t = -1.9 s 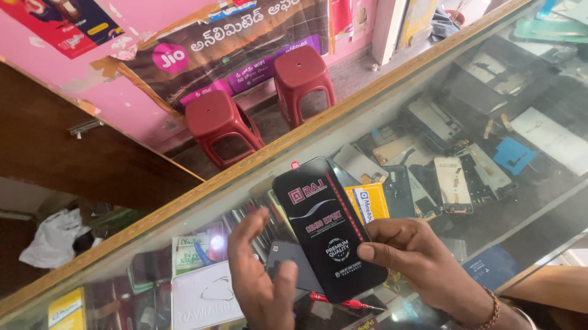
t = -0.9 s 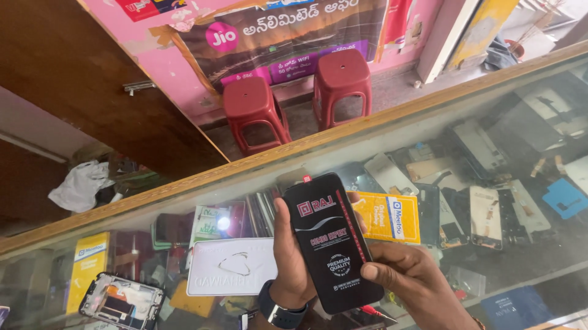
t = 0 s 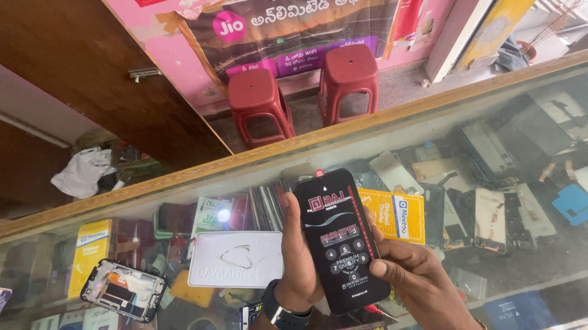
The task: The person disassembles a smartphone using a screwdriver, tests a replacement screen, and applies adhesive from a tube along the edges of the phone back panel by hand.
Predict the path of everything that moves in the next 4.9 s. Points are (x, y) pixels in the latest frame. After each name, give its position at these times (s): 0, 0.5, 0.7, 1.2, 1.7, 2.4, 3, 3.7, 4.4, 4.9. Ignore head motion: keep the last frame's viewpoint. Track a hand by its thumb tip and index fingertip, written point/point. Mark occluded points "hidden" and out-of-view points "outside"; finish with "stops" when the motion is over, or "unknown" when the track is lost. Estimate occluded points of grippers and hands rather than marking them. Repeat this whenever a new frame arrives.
smartphone with printed replacement screen and open back: (341, 240) (331, 230) (326, 230) (327, 223) (328, 223) (324, 225) (345, 237) (357, 228) (369, 210) (377, 218)
red precision screwdriver: (375, 310) (375, 310) (375, 310) (375, 310) (375, 310) (375, 310) (375, 310) (375, 310) (375, 310) (348, 299)
left hand: (281, 195)/(357, 202) (271, 188)/(338, 190) (267, 186)/(335, 189) (270, 176)/(343, 186) (268, 180)/(343, 181) (262, 184)/(338, 183) (301, 193)/(320, 184) (323, 198)/(338, 188) (319, 245)/(320, 222) (308, 278)/(313, 249)
right hand: (376, 264)/(359, 261) (391, 265)/(388, 248) (382, 305)/(367, 278) (361, 281)/(359, 259) (366, 281)/(362, 264) (389, 266)/(395, 241) (384, 261)/(371, 252) (389, 257)/(382, 241) (407, 241)/(395, 227) (378, 322)/(382, 301)

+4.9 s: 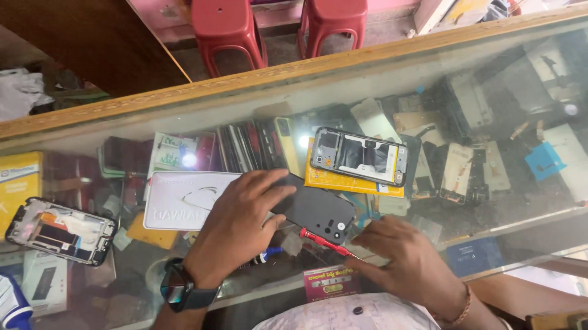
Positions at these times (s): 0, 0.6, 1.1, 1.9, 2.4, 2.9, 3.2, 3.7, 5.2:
gray phone back panel: (311, 208) (311, 209) (319, 219) (297, 166) (287, 119) (259, 125) (257, 143) (252, 123) (307, 159)
red precision screwdriver: (327, 243) (327, 268) stops
left hand: (283, 222)/(291, 192) (276, 232)/(283, 183) (280, 222)/(283, 194) (296, 165)/(297, 118) (258, 115)/(278, 86) (225, 105)/(284, 82) (225, 116)/(286, 95) (225, 101)/(289, 82) (262, 89)/(339, 80)
right hand: (353, 265)/(358, 246) (361, 222)/(362, 211) (339, 214)/(351, 201) (330, 193)/(325, 209) (339, 193)/(335, 195) (387, 185)/(379, 181) (334, 218)/(337, 210) (317, 198)/(314, 191) (358, 181)/(357, 169)

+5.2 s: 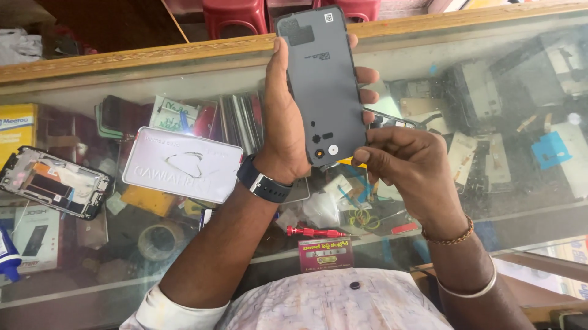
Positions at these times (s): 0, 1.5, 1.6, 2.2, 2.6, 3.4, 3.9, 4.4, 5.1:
gray phone back panel: (322, 87) (324, 100) (328, 100) (331, 128) (342, 139) (348, 131) (361, 127) (356, 123) (328, 122)
left hand: (272, 42)/(353, 42) (277, 52)/(346, 54) (282, 50)/(351, 54) (287, 75)/(357, 81) (320, 121)/(356, 135) (314, 121)/(316, 117) (309, 122)/(305, 93) (305, 123)/(298, 94) (314, 141)/(311, 69)
right hand: (361, 154)/(361, 143) (371, 155)/(373, 162) (353, 166)/(361, 165) (385, 153)/(390, 165) (374, 105)/(369, 95) (373, 173)/(385, 101) (373, 172)/(398, 104) (371, 171)/(392, 114) (356, 193)/(363, 115)

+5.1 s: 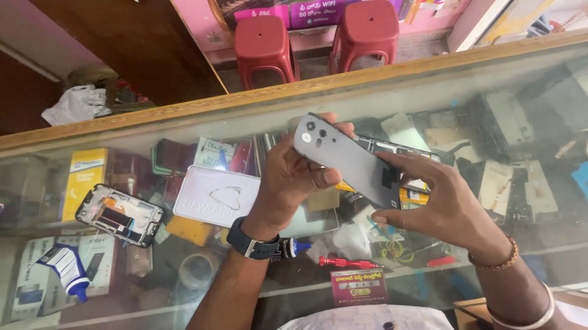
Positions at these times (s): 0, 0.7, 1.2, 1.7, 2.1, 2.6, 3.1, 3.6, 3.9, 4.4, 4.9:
gray phone back panel: (348, 161) (350, 197) (324, 193) (307, 181) (323, 179) (329, 185) stops
black T7000 adhesive tube: (278, 248) (278, 248) (249, 246) (225, 246) (217, 243) (242, 235) (293, 228) (333, 177) (346, 174) (352, 177) (330, 172)
small blue tube cap: (305, 246) (305, 246) (283, 236) (258, 238) (237, 273) (223, 274) (281, 201) (335, 135) (354, 129) (355, 136) (322, 130)
left hand: (338, 178)/(332, 119) (270, 272)/(265, 228) (245, 259)/(248, 219) (225, 260)/(215, 221) (208, 240)/(205, 203) (231, 227)/(250, 222) (281, 227)/(284, 211) (315, 191)/(323, 188) (334, 206)/(342, 200) (342, 202)/(350, 209) (328, 199)/(334, 203)
right hand: (378, 222)/(380, 153) (366, 233)/(385, 180) (399, 237)/(415, 204) (338, 221)/(335, 209) (323, 206)/(323, 206) (292, 223)/(303, 221) (326, 229)/(322, 217) (360, 210)/(350, 207) (363, 208)/(355, 202) (366, 214)/(363, 207) (351, 214)/(348, 198)

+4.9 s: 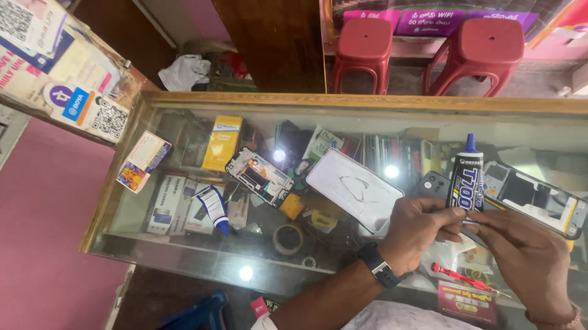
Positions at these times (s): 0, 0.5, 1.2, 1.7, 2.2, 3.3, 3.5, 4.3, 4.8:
gray phone back panel: (439, 191) (439, 191) (439, 191) (439, 191) (439, 191) (439, 191) (439, 191) (466, 208) (484, 198)
black T7000 adhesive tube: (467, 183) (476, 190) (474, 198) (511, 236) (470, 251) (519, 238) (538, 241) (552, 226) (544, 206)
small blue tube cap: (470, 141) (490, 154) (491, 162) (497, 208) (443, 235) (455, 242) stops
left hand: (459, 209)/(461, 214) (475, 215)/(482, 221) (472, 220)/(477, 232) (469, 236)/(472, 210) (433, 240)/(438, 226) (433, 236)/(425, 233) (434, 236)/(432, 218) (428, 219)/(444, 178) (476, 228)/(453, 136)
right hand: (480, 228)/(479, 212) (483, 221)/(479, 216) (481, 231)/(472, 214) (532, 250)/(513, 242) (480, 260)/(469, 256) (539, 244)/(526, 243) (558, 248)/(539, 240) (576, 239)/(555, 225) (568, 216)/(555, 208)

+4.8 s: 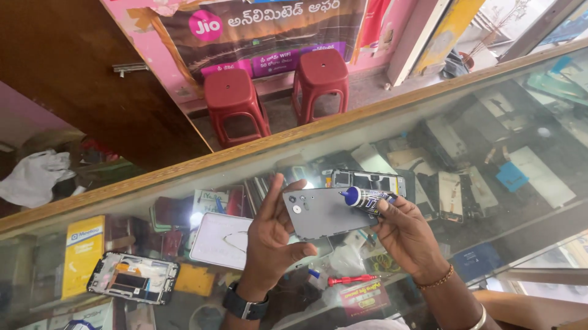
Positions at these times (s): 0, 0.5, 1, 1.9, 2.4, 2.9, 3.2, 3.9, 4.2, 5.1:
gray phone back panel: (329, 212) (315, 212) (303, 207) (298, 206) (301, 208) (303, 211) (303, 210) (303, 212) (302, 213) (300, 216)
black T7000 adhesive tube: (370, 199) (357, 201) (390, 178) (389, 177) (385, 177) (382, 174) (380, 173) (377, 175) (374, 177) (343, 194)
left hand: (314, 252)/(280, 174) (308, 243)/(286, 182) (319, 249)/(281, 190) (315, 249)/(265, 197) (315, 247)/(267, 199) (313, 248)/(269, 199) (313, 247)/(269, 198) (313, 247)/(270, 198) (313, 248)/(271, 199) (316, 248)/(277, 197)
right hand: (385, 201)/(377, 198) (375, 203)/(367, 200) (400, 187)/(392, 174) (403, 184)/(405, 167) (401, 184)/(404, 168) (397, 180)/(399, 165) (396, 179)/(398, 164) (396, 179)/(395, 165) (394, 180)/(390, 166) (366, 196)/(361, 181)

